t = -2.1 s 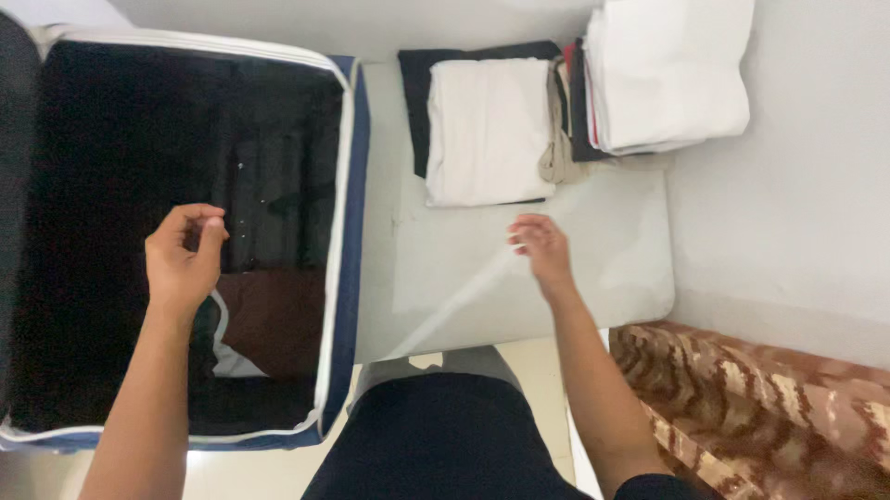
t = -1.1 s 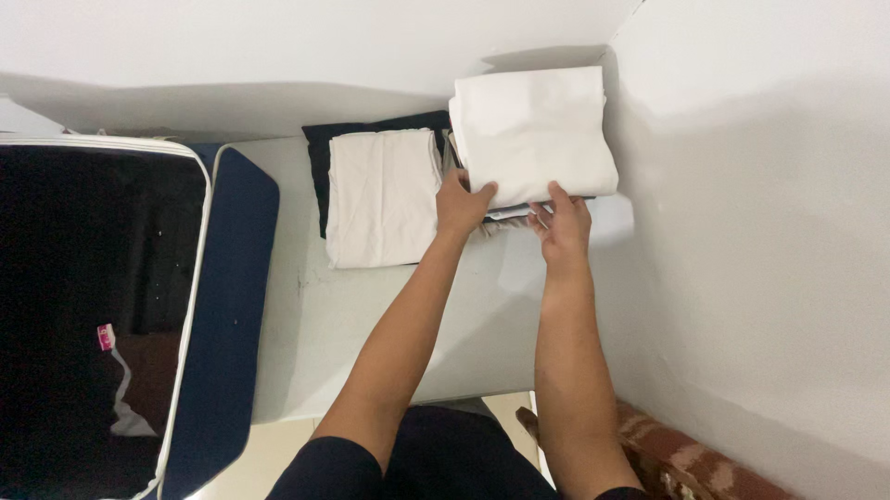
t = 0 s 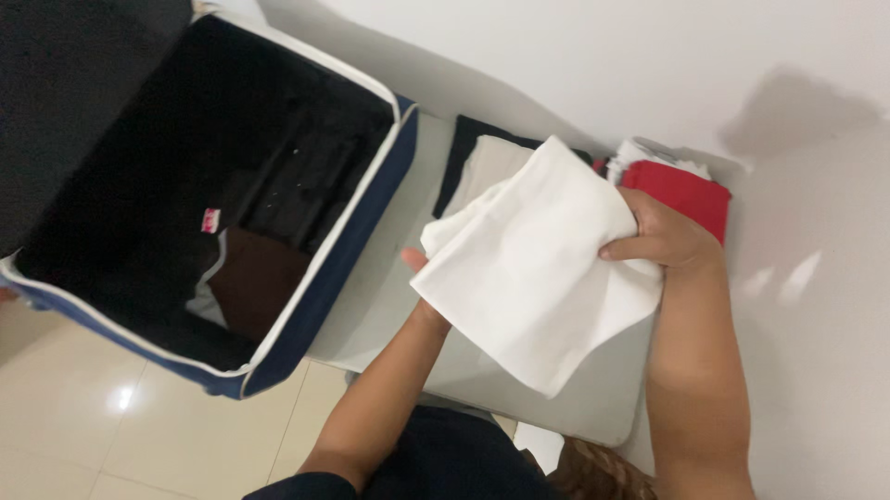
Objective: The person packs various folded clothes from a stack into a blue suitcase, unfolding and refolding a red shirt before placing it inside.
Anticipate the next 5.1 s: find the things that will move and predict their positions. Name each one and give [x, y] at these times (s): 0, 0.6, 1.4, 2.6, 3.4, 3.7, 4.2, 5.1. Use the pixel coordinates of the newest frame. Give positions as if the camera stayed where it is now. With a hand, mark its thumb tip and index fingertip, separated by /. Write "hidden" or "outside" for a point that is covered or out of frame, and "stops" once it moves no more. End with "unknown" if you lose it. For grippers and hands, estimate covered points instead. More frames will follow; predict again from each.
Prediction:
folded white garment: [535, 261] [255, 258] [250, 316] [292, 271] [292, 286] [297, 302] [263, 279] [266, 301]
folded crimson shirt: [681, 194] [681, 194] [681, 194] [681, 194] [681, 194] [681, 194] [706, 224] [522, 155]
left hand: [405, 258]/[488, 208] [270, 334]/[290, 327] [253, 337]/[268, 324] [246, 254]/[222, 243] [255, 266]/[226, 224] [287, 271]/[288, 255] [282, 270]/[286, 259] [341, 244]/[361, 229]
right hand: [605, 259]/[581, 196] [218, 216]/[193, 197] [237, 304]/[224, 289] [295, 260]/[340, 226] [262, 277]/[260, 240] [484, 242]/[484, 234] [724, 262]/[706, 267] [553, 209]/[571, 146]

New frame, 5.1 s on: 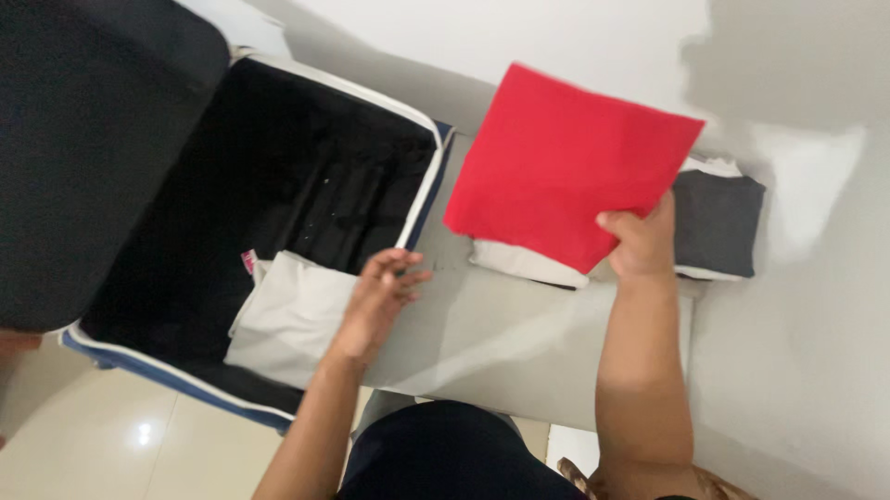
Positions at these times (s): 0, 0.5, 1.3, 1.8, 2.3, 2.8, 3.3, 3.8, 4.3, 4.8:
folded crimson shirt: [570, 167] [293, 284] [318, 237] [321, 309] [329, 324] [299, 332] [310, 310] stops
dark gray shirt: [718, 222] [718, 222] [718, 222] [718, 222] [718, 222] [718, 222] [718, 222] [718, 222] [675, 227] [684, 244]
left hand: [392, 272]/[404, 253] [213, 288]/[268, 249] [172, 281]/[227, 273] [287, 316]/[273, 301] [282, 327]/[279, 318] [259, 289]/[245, 269] [256, 315]/[245, 300] [610, 295]/[614, 284] [696, 239]/[654, 220] [693, 244]/[677, 228]
right hand: [605, 216]/[616, 153] [306, 360]/[287, 340] [293, 275]/[287, 252] [303, 366]/[301, 336] [333, 289]/[333, 267] [313, 278]/[317, 252] [503, 287]/[507, 282] [730, 293]/[736, 289] [738, 254]/[752, 254] [746, 260]/[740, 250]

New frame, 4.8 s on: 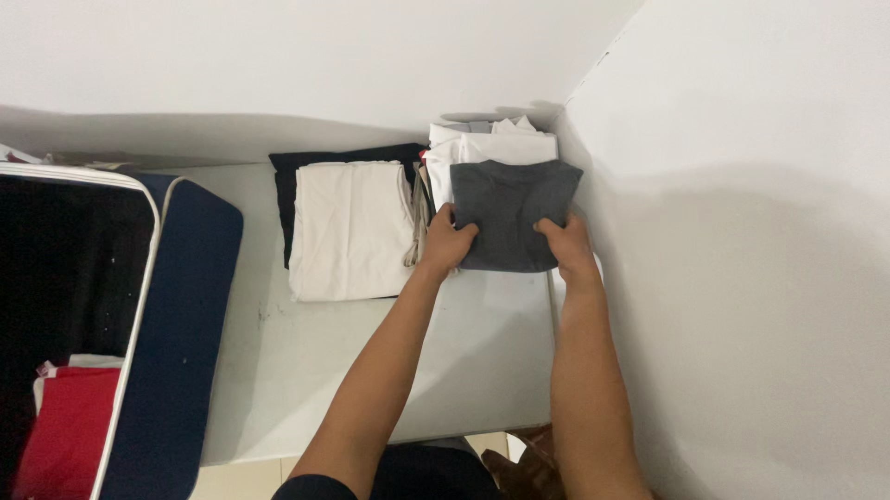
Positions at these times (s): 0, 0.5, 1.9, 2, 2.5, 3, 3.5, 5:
dark gray shirt: [510, 214] [469, 285] [372, 366] [369, 367] [369, 367] [357, 369] [354, 370] [4, 456]
left hand: [474, 226]/[463, 210] [417, 280]/[421, 261] [348, 350]/[339, 326] [347, 351]/[337, 328] [333, 349]/[325, 330] [307, 346]/[301, 346] [306, 344]/[299, 336] outside
right hand: [539, 223]/[541, 210] [502, 284]/[505, 264] [382, 332]/[384, 329] [377, 330]/[381, 329] [390, 332]/[393, 328] [380, 338]/[383, 336] [381, 345]/[387, 337] outside

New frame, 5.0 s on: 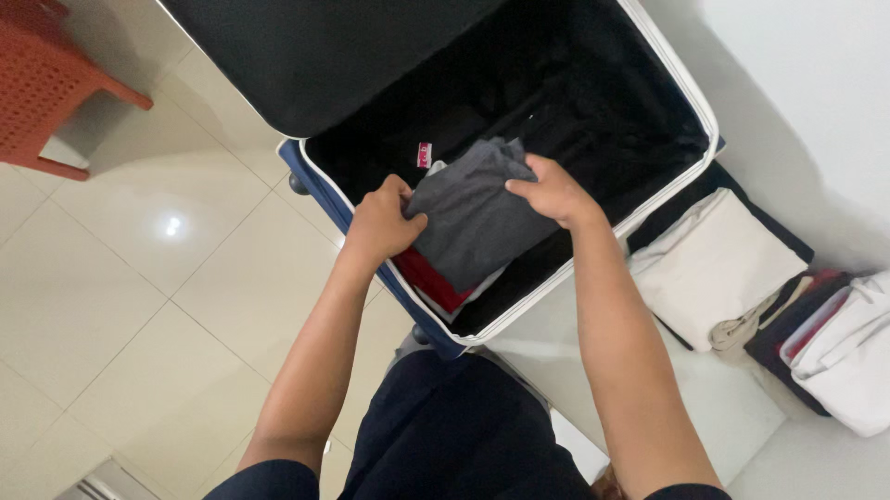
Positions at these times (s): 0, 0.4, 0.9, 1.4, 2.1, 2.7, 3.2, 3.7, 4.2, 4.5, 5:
dark gray shirt: [476, 215] [456, 239] [454, 235] [457, 222] stops
white collared shirt: [851, 354] [851, 354] [851, 354] [851, 354] [851, 354] [839, 345] [840, 339] [770, 322] [592, 357] [647, 374] [586, 359]
left hand: [424, 216]/[407, 194] [410, 229]/[406, 214] [426, 231]/[456, 199] [552, 214]/[563, 206] [831, 371]/[845, 355] outside/[868, 341] outside/[880, 349] [810, 317]/[818, 322] [627, 361]/[614, 335] [682, 382]/[671, 351] [612, 358]/[605, 321]
right hand: [507, 182]/[505, 163] [473, 207]/[484, 185] [476, 223]/[474, 207] [576, 279]/[573, 264] [862, 435]/[863, 433] outside outside [871, 419]/[886, 408] [660, 413]/[663, 393] [697, 442]/[708, 426] [627, 430]/[625, 418]

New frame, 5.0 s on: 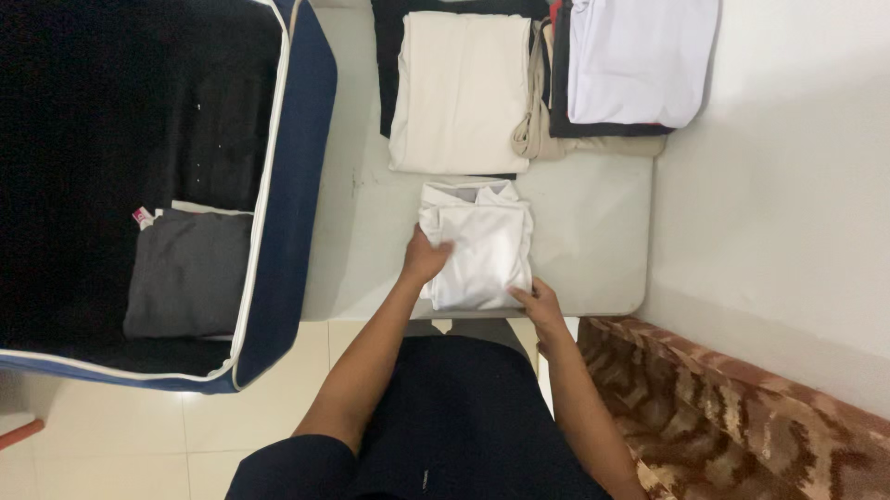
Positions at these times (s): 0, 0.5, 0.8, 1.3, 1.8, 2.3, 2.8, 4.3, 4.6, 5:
white collared shirt: [477, 250] [472, 252] [478, 256] [468, 266] [464, 267] [461, 259] [461, 259] [104, 221] [18, 274] [132, 160]
bright red shirt: hidden hidden [471, 205] [462, 206] [462, 206] [462, 206] [451, 202] [233, 220] stops
left hand: [452, 243]/[429, 217] [451, 241]/[431, 231] [450, 244]/[443, 229] [444, 257]/[435, 234] [441, 259]/[437, 240] [439, 247]/[419, 230] [442, 250]/[427, 230] outside outside outside
right hand: [512, 288]/[517, 276] [494, 255]/[502, 247] [512, 268]/[514, 247] [491, 264]/[514, 251] [488, 266]/[487, 252] [475, 261]/[499, 243] [481, 256]/[500, 253] unknown

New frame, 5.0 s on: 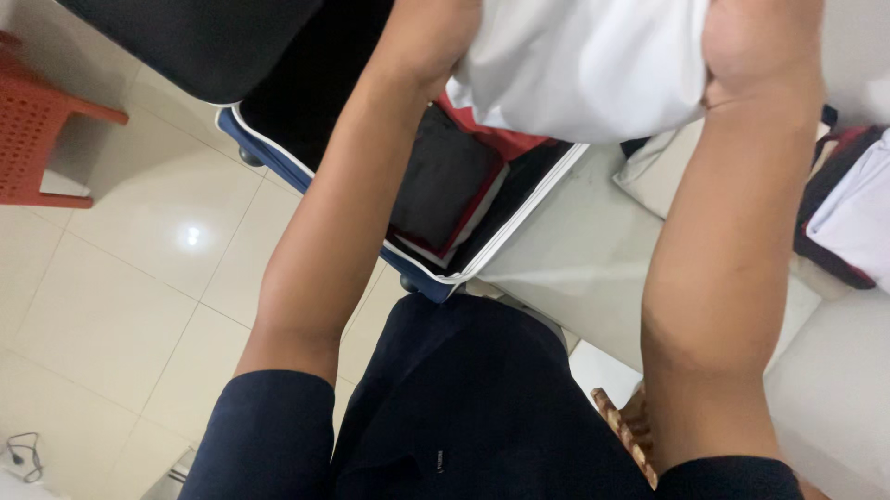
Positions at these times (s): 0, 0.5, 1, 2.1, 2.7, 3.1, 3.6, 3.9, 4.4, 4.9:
white collared shirt: [584, 67] [537, 53] [442, 175] [448, 175] [422, 168] stops
bright red shirt: [498, 139] [498, 139] [498, 139] [490, 71] [727, 56] [630, 249] [732, 302] [727, 340] [708, 344] [699, 358]
left hand: outside outside [406, 165]/[342, 170] [443, 215]/[474, 135] [478, 89]/[506, 75] [636, 223]/[623, 202] [836, 455]/[849, 391] [732, 423]/[745, 395] [607, 318]/[617, 282] [573, 335]/[572, 309]
right hand: outside outside [442, 143]/[440, 120] [488, 79]/[495, 58] [812, 109]/[834, 28] [697, 299]/[693, 267] [777, 384]/[744, 333] [777, 416]/[733, 378] [721, 408]/[717, 407] [734, 408]/[756, 391]

